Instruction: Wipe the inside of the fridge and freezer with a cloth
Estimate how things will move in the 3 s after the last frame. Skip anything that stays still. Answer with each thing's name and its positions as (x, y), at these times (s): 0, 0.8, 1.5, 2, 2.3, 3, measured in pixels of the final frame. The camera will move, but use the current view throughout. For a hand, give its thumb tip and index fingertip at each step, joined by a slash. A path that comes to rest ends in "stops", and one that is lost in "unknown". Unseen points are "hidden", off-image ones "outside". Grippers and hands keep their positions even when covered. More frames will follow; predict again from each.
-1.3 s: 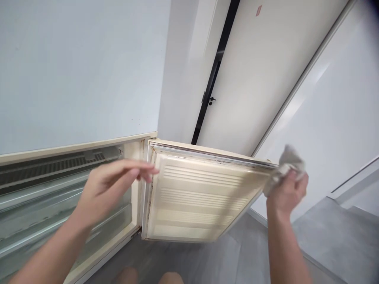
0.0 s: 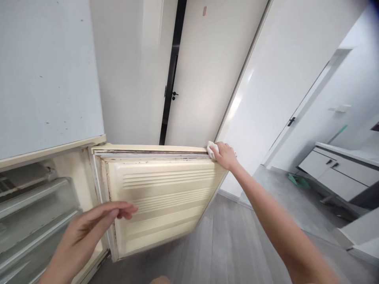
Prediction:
white cleaning cloth: (213, 150) (224, 154) (204, 204) (194, 235) (179, 241) (125, 266)
lower fridge door with cream lining: (159, 199) (161, 193) (169, 186) (174, 185) (173, 186) (165, 191)
left hand: (117, 216)/(128, 208) (157, 144)/(149, 150) (155, 143)/(139, 148) (156, 141)/(141, 142) (158, 144)/(142, 146) (156, 145)/(146, 155)
right hand: (211, 148)/(213, 149) (229, 154)/(222, 150) (206, 199)/(201, 199) (199, 223)/(193, 227) (183, 229)/(173, 229) (134, 250)/(121, 263)

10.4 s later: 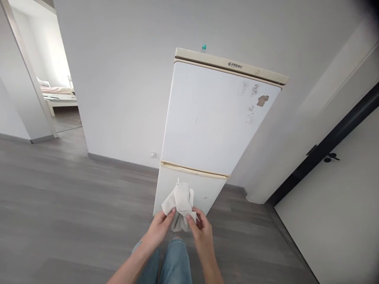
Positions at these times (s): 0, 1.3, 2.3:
white cleaning cloth: (180, 205) (181, 227) (185, 247)
left hand: (176, 209)/(180, 205) (169, 215)/(172, 201) (166, 220)/(174, 231)
right hand: (190, 215)/(190, 207) (195, 213)/(191, 205) (202, 218)/(200, 208)

